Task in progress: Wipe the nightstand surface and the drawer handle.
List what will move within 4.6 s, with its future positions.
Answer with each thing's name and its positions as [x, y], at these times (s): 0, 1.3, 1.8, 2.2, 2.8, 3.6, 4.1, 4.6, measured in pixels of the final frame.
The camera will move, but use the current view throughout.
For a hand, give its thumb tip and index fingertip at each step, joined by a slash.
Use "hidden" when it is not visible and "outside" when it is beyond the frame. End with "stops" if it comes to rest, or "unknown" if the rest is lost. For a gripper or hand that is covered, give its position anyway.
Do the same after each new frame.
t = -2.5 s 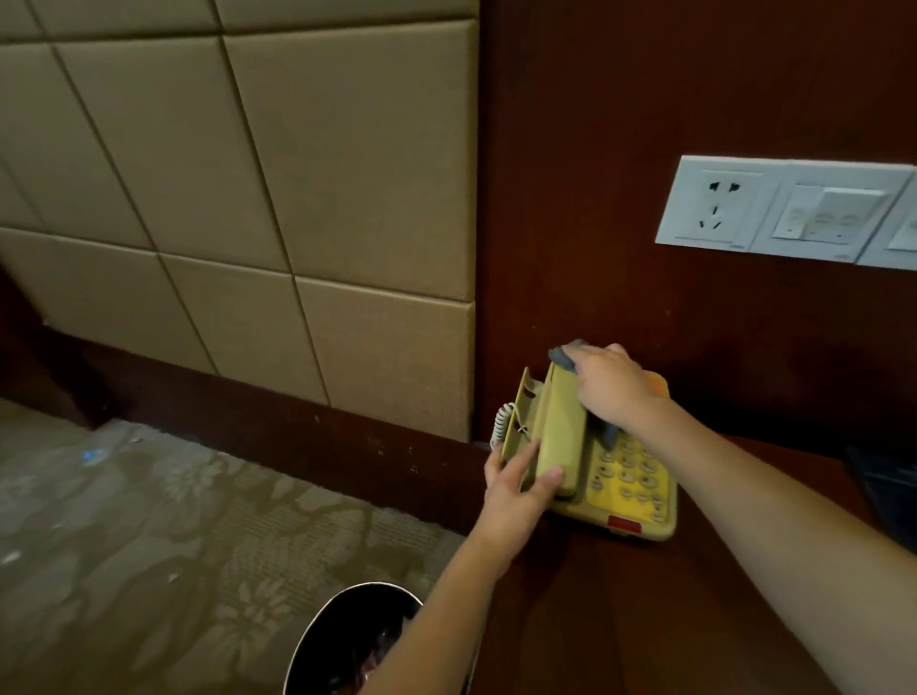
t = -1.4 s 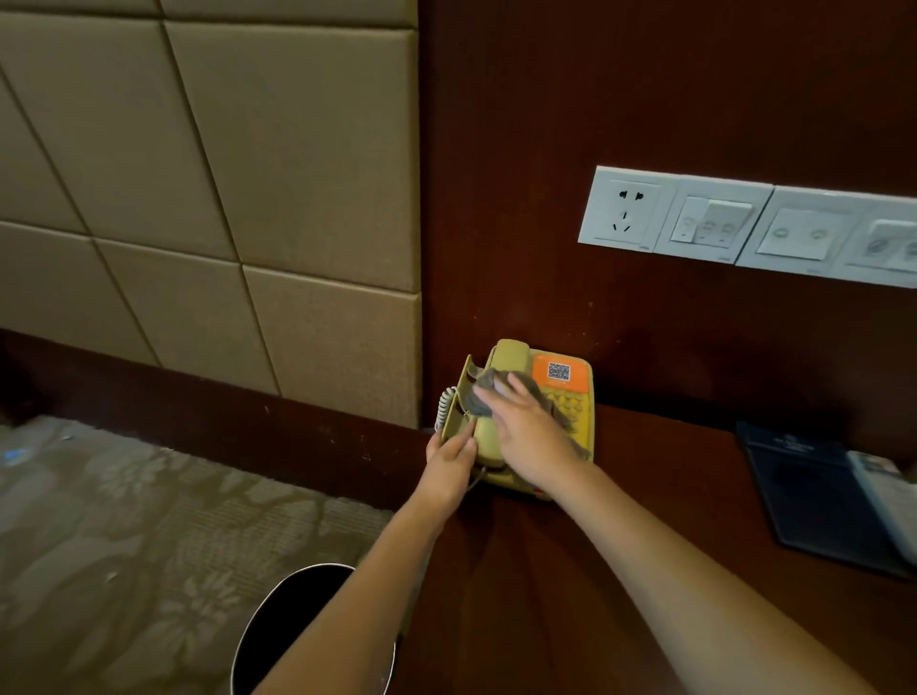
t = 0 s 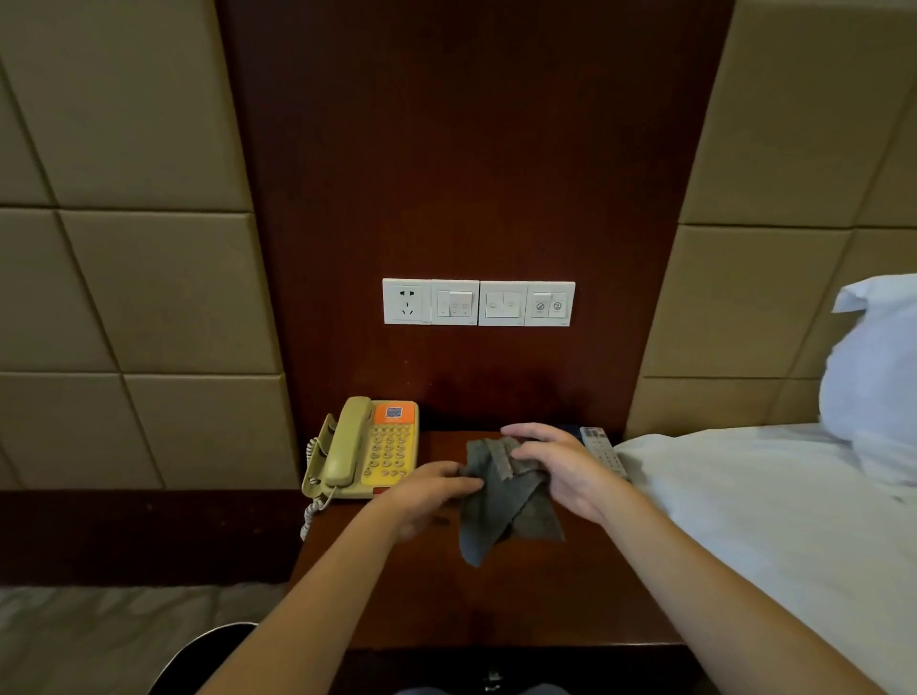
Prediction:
gray cleaning rag: [504, 497] [433, 584] [470, 513] [471, 454] [466, 446] [459, 517] [424, 557] [453, 502]
left hand: [485, 481]/[488, 483] [436, 575]/[434, 536] [471, 507]/[466, 479] [468, 451]/[464, 430] [464, 440]/[455, 421] [460, 514]/[450, 483] [344, 539]/[333, 506] [335, 453]/[310, 468]
right hand: [510, 453]/[494, 434] [440, 583]/[440, 541] [471, 510]/[477, 483] [473, 455]/[477, 433] [470, 443]/[473, 426] [463, 520]/[467, 490] [441, 563]/[449, 524] [442, 502]/[455, 474]

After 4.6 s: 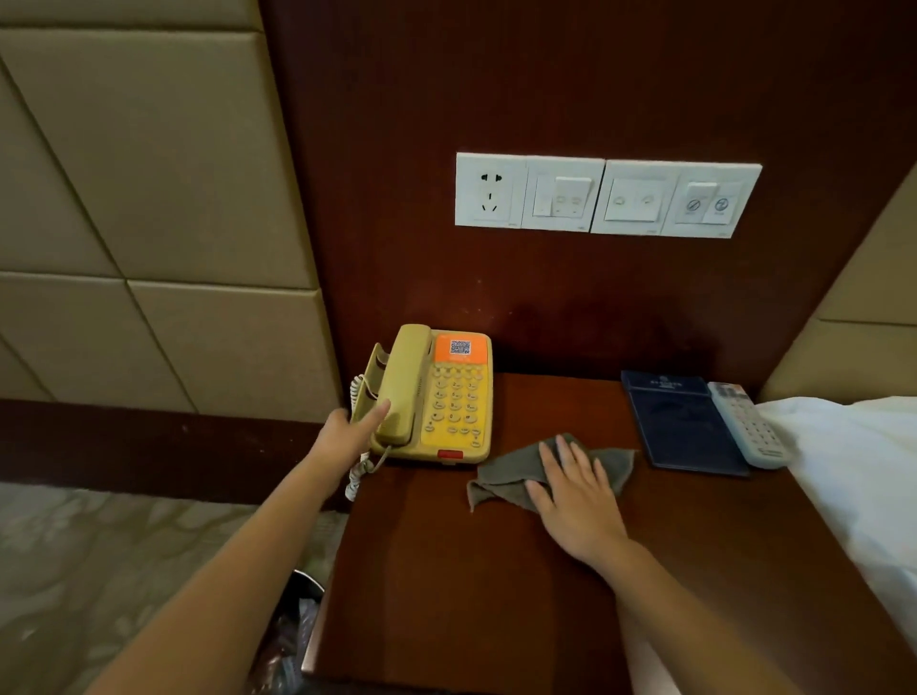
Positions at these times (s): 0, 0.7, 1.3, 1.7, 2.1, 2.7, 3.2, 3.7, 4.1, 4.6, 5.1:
gray cleaning rag: [542, 473] [512, 440] [476, 434] [516, 394] [525, 419] [503, 389] [541, 422] [567, 457] [542, 447] [538, 457] [486, 515]
yellow corded telephone: [430, 397] [416, 404] [377, 419] [375, 417] [378, 415] [397, 396] [413, 399] [440, 404] [444, 400] [443, 397] [439, 394]
left hand: [388, 399]/[355, 412] [346, 410]/[357, 417] [310, 421]/[322, 427] [305, 409]/[326, 422] [305, 410]/[330, 418] [323, 400]/[346, 403] [341, 401]/[362, 411] [371, 424]/[383, 423] [366, 421]/[369, 410] [367, 416]/[353, 402] [465, 518]/[472, 475]
right hand: [528, 473]/[542, 435] [483, 450]/[486, 414] [447, 449]/[448, 411] [497, 400]/[503, 372] [507, 428]/[510, 394] [473, 393]/[479, 366] [519, 428]/[526, 396] [545, 464]/[558, 427] [514, 451]/[522, 414] [510, 459]/[526, 424] [471, 546]/[464, 492]

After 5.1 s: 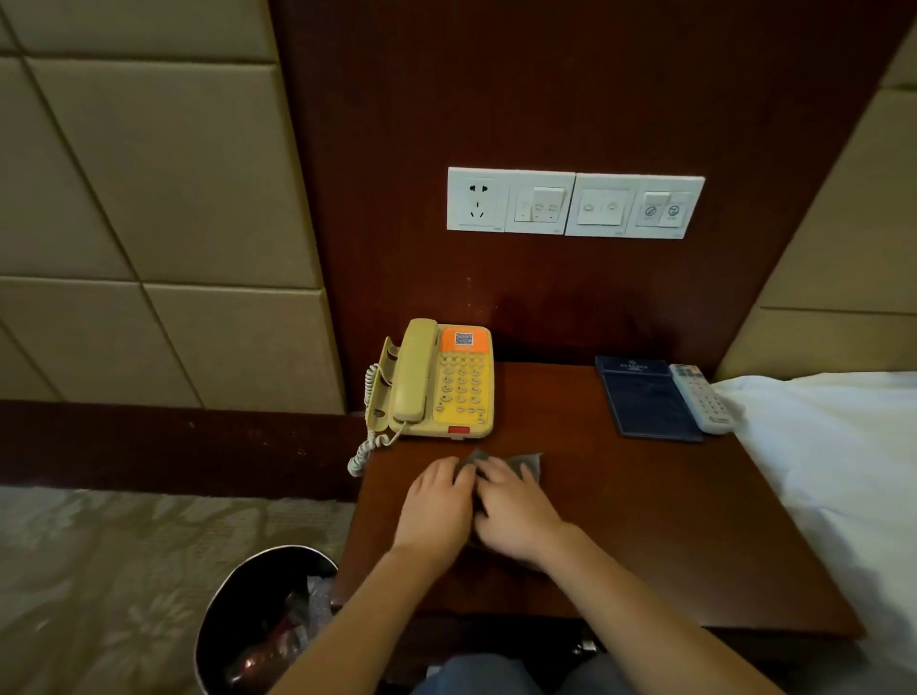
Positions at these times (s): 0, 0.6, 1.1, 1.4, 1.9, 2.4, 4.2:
gray cleaning rag: [484, 480] [399, 484] [396, 513] [414, 570] [659, 573] [645, 495] [573, 627]
left hand: [466, 483]/[471, 447] [427, 486]/[419, 445] [424, 521]/[410, 478] [452, 581]/[429, 528] [696, 631]/[688, 541] [664, 540]/[670, 472] [592, 591]/[583, 599]
right hand: [472, 505]/[464, 463] [433, 504]/[428, 454] [432, 550]/[423, 491] [455, 629]/[449, 543] [718, 617]/[710, 555] [687, 534]/[688, 479] outside

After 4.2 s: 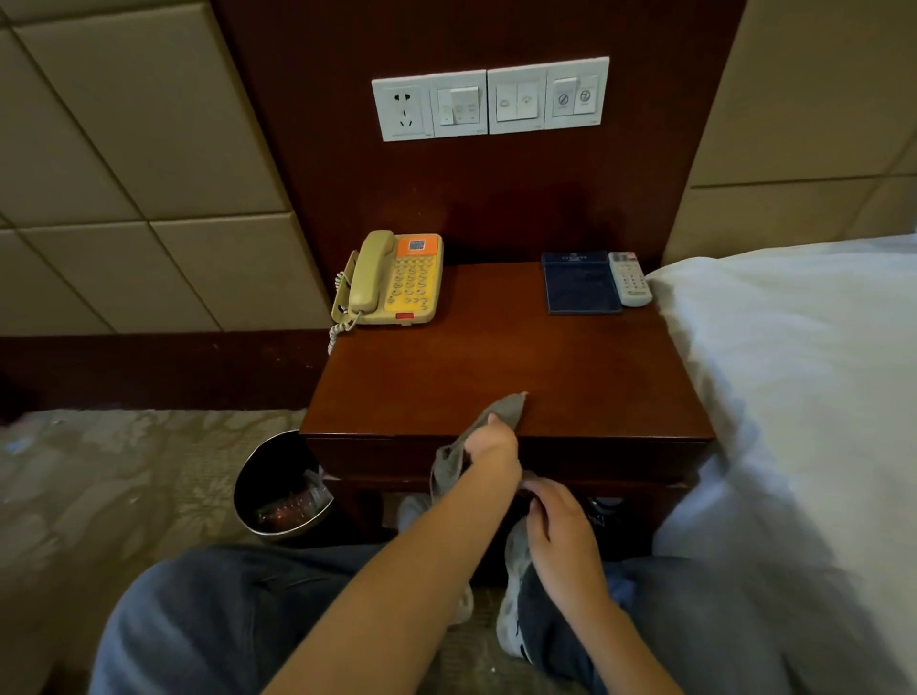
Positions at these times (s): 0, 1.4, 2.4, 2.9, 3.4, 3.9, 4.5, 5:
gray cleaning rag: [477, 443] [494, 438] [488, 442] [377, 448] [310, 417] [515, 413] [605, 410] [665, 416]
left hand: [488, 414]/[491, 428] [502, 408]/[501, 444] [482, 407]/[491, 457] [370, 408]/[381, 439] [329, 413]/[308, 398] [545, 455]/[546, 402] [580, 441]/[606, 391] [651, 444]/[674, 386]
right hand: [529, 500]/[518, 478] [508, 498]/[503, 470] [510, 498]/[505, 476] [503, 499]/[496, 476] [498, 491]/[491, 470] [549, 497]/[542, 484] [585, 462]/[604, 396] [667, 442]/[683, 386]

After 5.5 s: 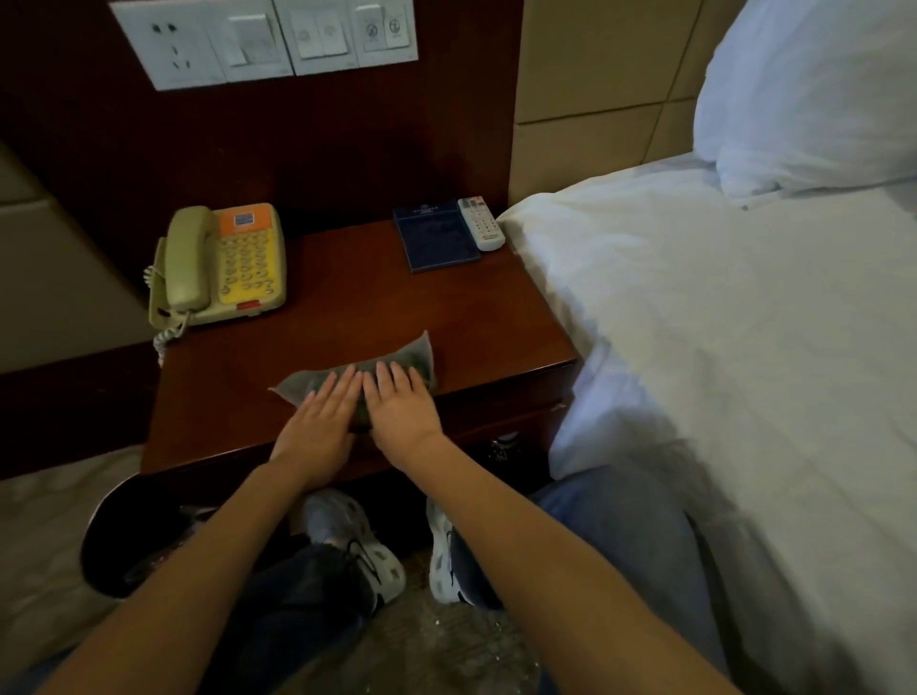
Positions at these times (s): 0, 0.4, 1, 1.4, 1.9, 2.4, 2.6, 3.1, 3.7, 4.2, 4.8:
gray cleaning rag: [361, 384] [444, 369] [552, 359] [566, 356] [464, 408] [523, 399] [547, 392] [423, 430] [537, 387] [488, 399] [458, 413]
left hand: [356, 426]/[356, 365] [448, 399]/[442, 350] [544, 391]/[579, 337] [544, 408]/[594, 377] [402, 445]/[456, 417] [395, 424]/[426, 378] [411, 408]/[420, 372] [403, 387]/[413, 361] [401, 388]/[408, 363] [350, 388]/[359, 377] [370, 454]/[379, 458]
right hand: [375, 427]/[370, 365] [459, 393]/[452, 347] [561, 370]/[581, 358] [594, 372]/[561, 372] [471, 401]/[452, 425] [534, 380]/[542, 386] [564, 369]/[560, 374] [425, 421]/[426, 423] [521, 368]/[547, 382] [476, 386]/[504, 408] [450, 390]/[456, 399]

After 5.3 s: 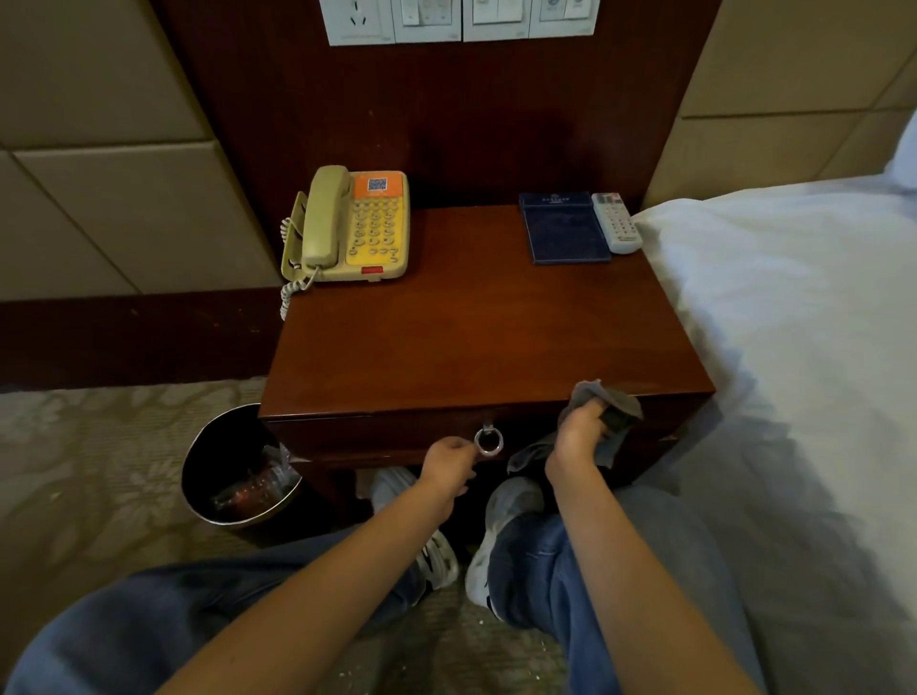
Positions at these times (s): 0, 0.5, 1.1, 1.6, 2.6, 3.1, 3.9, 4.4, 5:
gray cleaning rag: [595, 420] [510, 428] [517, 428] [556, 436] [548, 442] [615, 418] [409, 402] [359, 400] [352, 410]
metal ring drawer handle: [489, 441] [484, 420] [485, 417] [489, 422] [489, 421] [489, 421] [489, 421] hidden hidden
left hand: [476, 444]/[480, 450] [465, 421]/[482, 432] [467, 401]/[469, 410] [469, 400]/[473, 406] [466, 448]/[464, 453] [407, 471]/[413, 491] [305, 478]/[307, 475] [313, 386]/[299, 389] [347, 385]/[347, 421]
right hand: [599, 403]/[584, 404] [521, 417]/[488, 427] [544, 404]/[512, 399] [592, 411]/[559, 410] [583, 423]/[562, 408] [592, 395]/[610, 419] [380, 472]/[415, 398] [380, 365]/[370, 343] [453, 364]/[440, 351]

